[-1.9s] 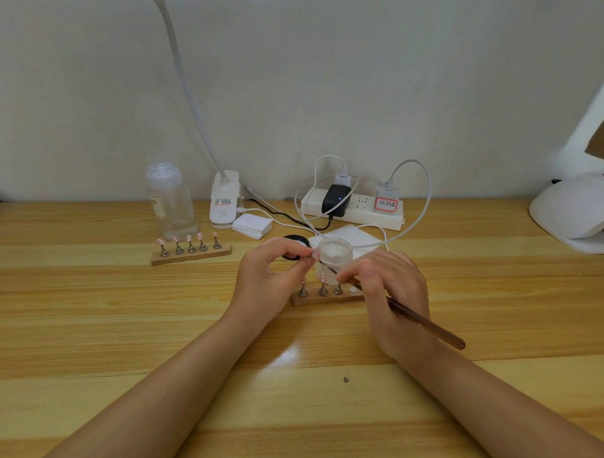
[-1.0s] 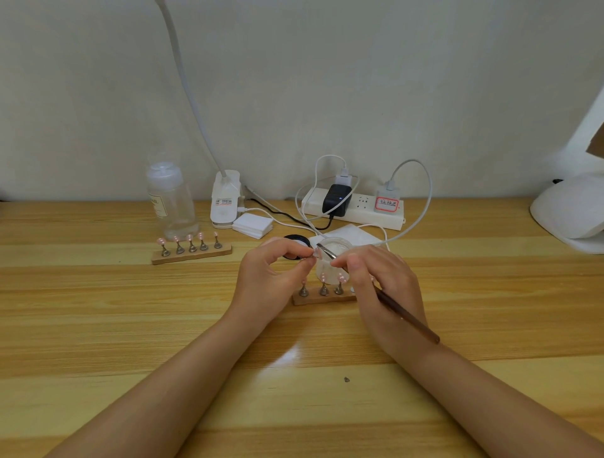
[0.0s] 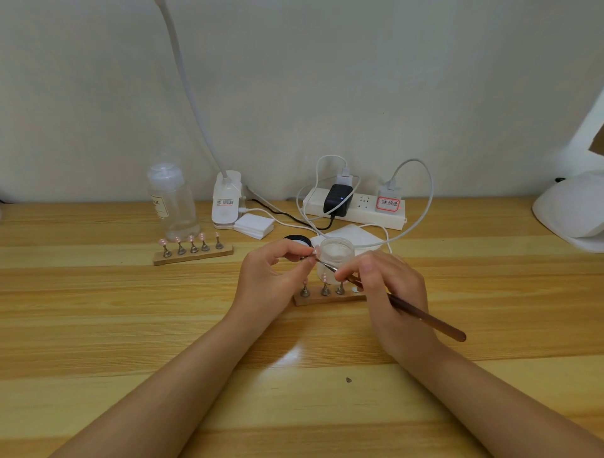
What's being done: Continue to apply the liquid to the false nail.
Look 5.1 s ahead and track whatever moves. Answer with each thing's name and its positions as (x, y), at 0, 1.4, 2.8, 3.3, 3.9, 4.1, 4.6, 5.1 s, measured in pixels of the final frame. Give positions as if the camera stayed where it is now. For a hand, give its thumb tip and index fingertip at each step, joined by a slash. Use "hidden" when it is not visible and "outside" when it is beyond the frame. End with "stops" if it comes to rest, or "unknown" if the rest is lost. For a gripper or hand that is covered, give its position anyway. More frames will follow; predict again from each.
brown-handled nail brush: (393, 301) (390, 290) (384, 295) (381, 294) (390, 294) (380, 293) (394, 294) (394, 295)
left hand: (315, 258)/(320, 251) (308, 253)/(318, 230) (307, 257)/(320, 251) stops
right hand: (366, 254)/(336, 276) (365, 247)/(339, 260) (354, 255)/(333, 275) (354, 253)/(334, 268) (365, 252)/(339, 272) (353, 251)/(331, 267) (371, 249)/(342, 272) (369, 249)/(340, 275)

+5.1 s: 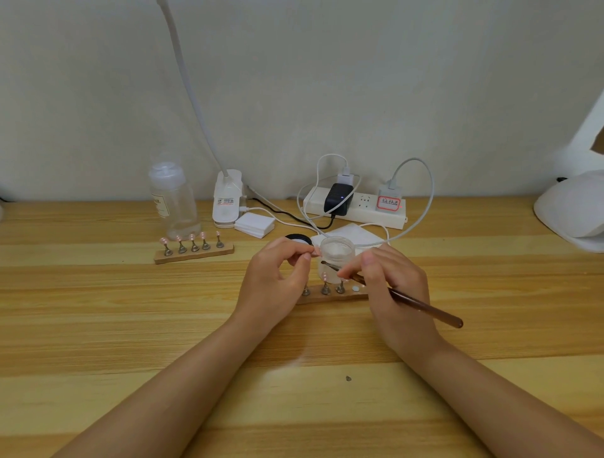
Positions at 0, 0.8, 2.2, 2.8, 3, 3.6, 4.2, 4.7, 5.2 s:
right hand: (370, 248)/(340, 274) (381, 247)/(344, 270) (366, 251)/(335, 273) (372, 249)/(338, 274) (374, 247)/(343, 266) (374, 246)/(343, 266) (373, 249)/(341, 270) (365, 256)/(336, 281) (359, 255)/(330, 277)

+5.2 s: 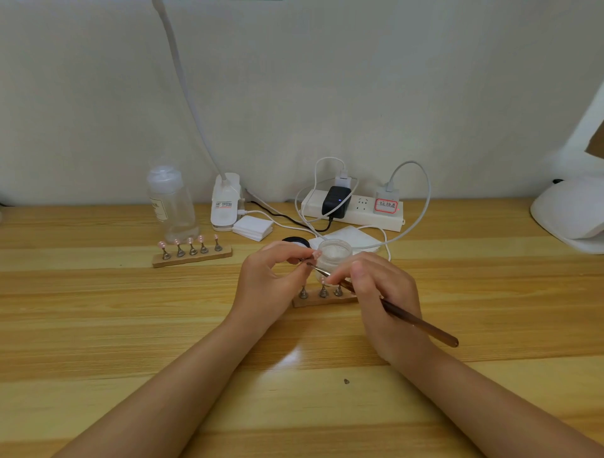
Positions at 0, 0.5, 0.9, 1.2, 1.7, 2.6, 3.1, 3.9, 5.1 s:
brown-handled nail brush: (384, 304) (380, 293) (388, 292) (391, 295) (384, 293) (374, 283) (402, 272) (398, 287) (417, 276)
pink false nail on metal stand: (313, 256) (313, 254) (315, 254) (315, 257) (315, 258) (330, 264) (358, 255) (355, 285) (352, 286)
pink false nail on metal stand: hidden hidden hidden hidden hidden (372, 286) (372, 286) (372, 286) (378, 269)
left hand: (313, 263)/(319, 248) (312, 260)/(323, 246) (312, 262)/(324, 245) (311, 263)/(322, 242) (313, 264)/(325, 248) (330, 273)/(332, 240) (343, 294)/(322, 257) (334, 298)/(319, 273) (331, 294)/(321, 266)
right hand: (356, 258)/(328, 280) (354, 251)/(329, 268) (364, 249)/(337, 265) (368, 251)/(338, 276) (361, 250)/(333, 269) (324, 271)/(328, 249) (352, 256)/(361, 245) (354, 286)/(357, 274) (375, 264)/(384, 256)

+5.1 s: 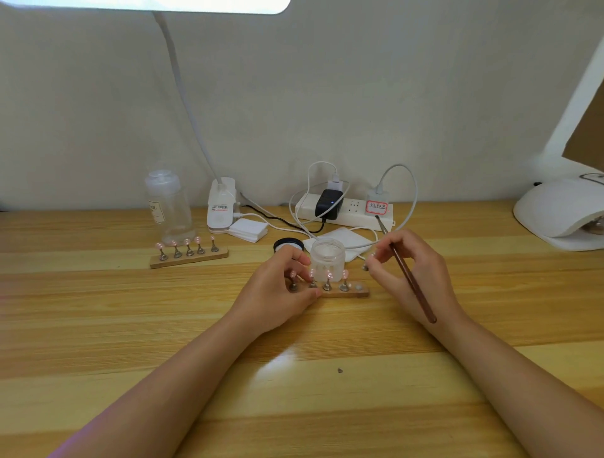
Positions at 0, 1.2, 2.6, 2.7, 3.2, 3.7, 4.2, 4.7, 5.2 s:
brown-handled nail brush: (406, 270) (368, 216) (406, 215) (405, 224) (391, 267) (382, 271) (390, 273) stops
pink false nail on metal stand: (368, 263) (306, 248) (306, 248) (307, 249) (311, 251) stops
left hand: (325, 290)/(315, 263) (307, 257)/(314, 243) stops
right hand: (366, 260)/(374, 252) (330, 204)/(340, 225) (378, 189)/(381, 215) (381, 191)/(368, 212) (362, 225)/(338, 249) (358, 231)/(331, 251) (367, 230)/(338, 254) (371, 232)/(338, 258) (371, 232)/(338, 262)

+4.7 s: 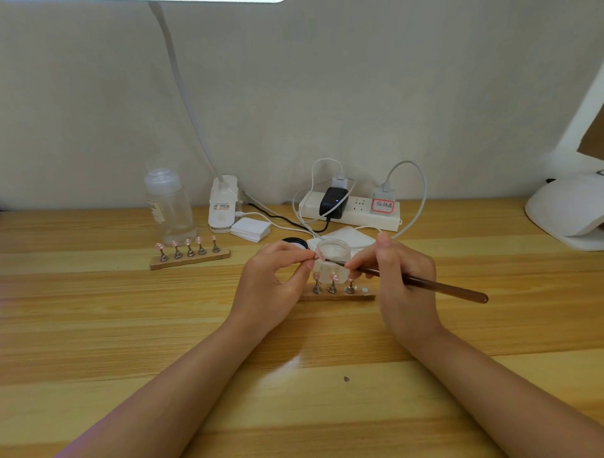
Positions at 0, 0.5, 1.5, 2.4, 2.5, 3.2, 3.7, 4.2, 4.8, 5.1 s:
brown-handled nail brush: (406, 279) (404, 277) (397, 273) (395, 287) (390, 287) (388, 286) (397, 288) (397, 288) (392, 287) (403, 287)
right hand: (379, 234)/(345, 261) (379, 234)/(344, 266) (373, 233)/(342, 258) (375, 242)/(342, 261) (368, 244)/(338, 264) (368, 243)/(336, 265) (376, 241)/(341, 265) (374, 241)/(339, 271) (364, 242)/(335, 270) (378, 240)/(344, 267)

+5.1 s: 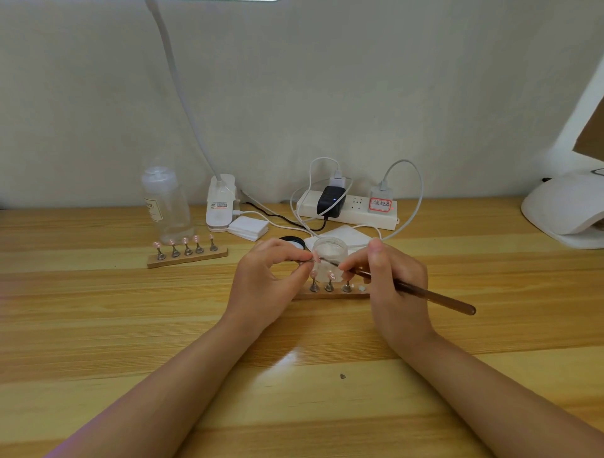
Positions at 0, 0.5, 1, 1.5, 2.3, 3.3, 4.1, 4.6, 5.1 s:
brown-handled nail brush: (398, 284) (394, 283) (388, 279) (392, 278) (385, 281) (387, 289) (393, 287) (387, 285) (400, 279)
right hand: (374, 238)/(340, 265) (369, 239)/(336, 273) (367, 236)/(331, 259) (370, 233)/(337, 256) (363, 238)/(330, 260) (361, 244)/(330, 276) (367, 242)/(333, 271) (362, 242)/(329, 273) (379, 235)/(342, 266)

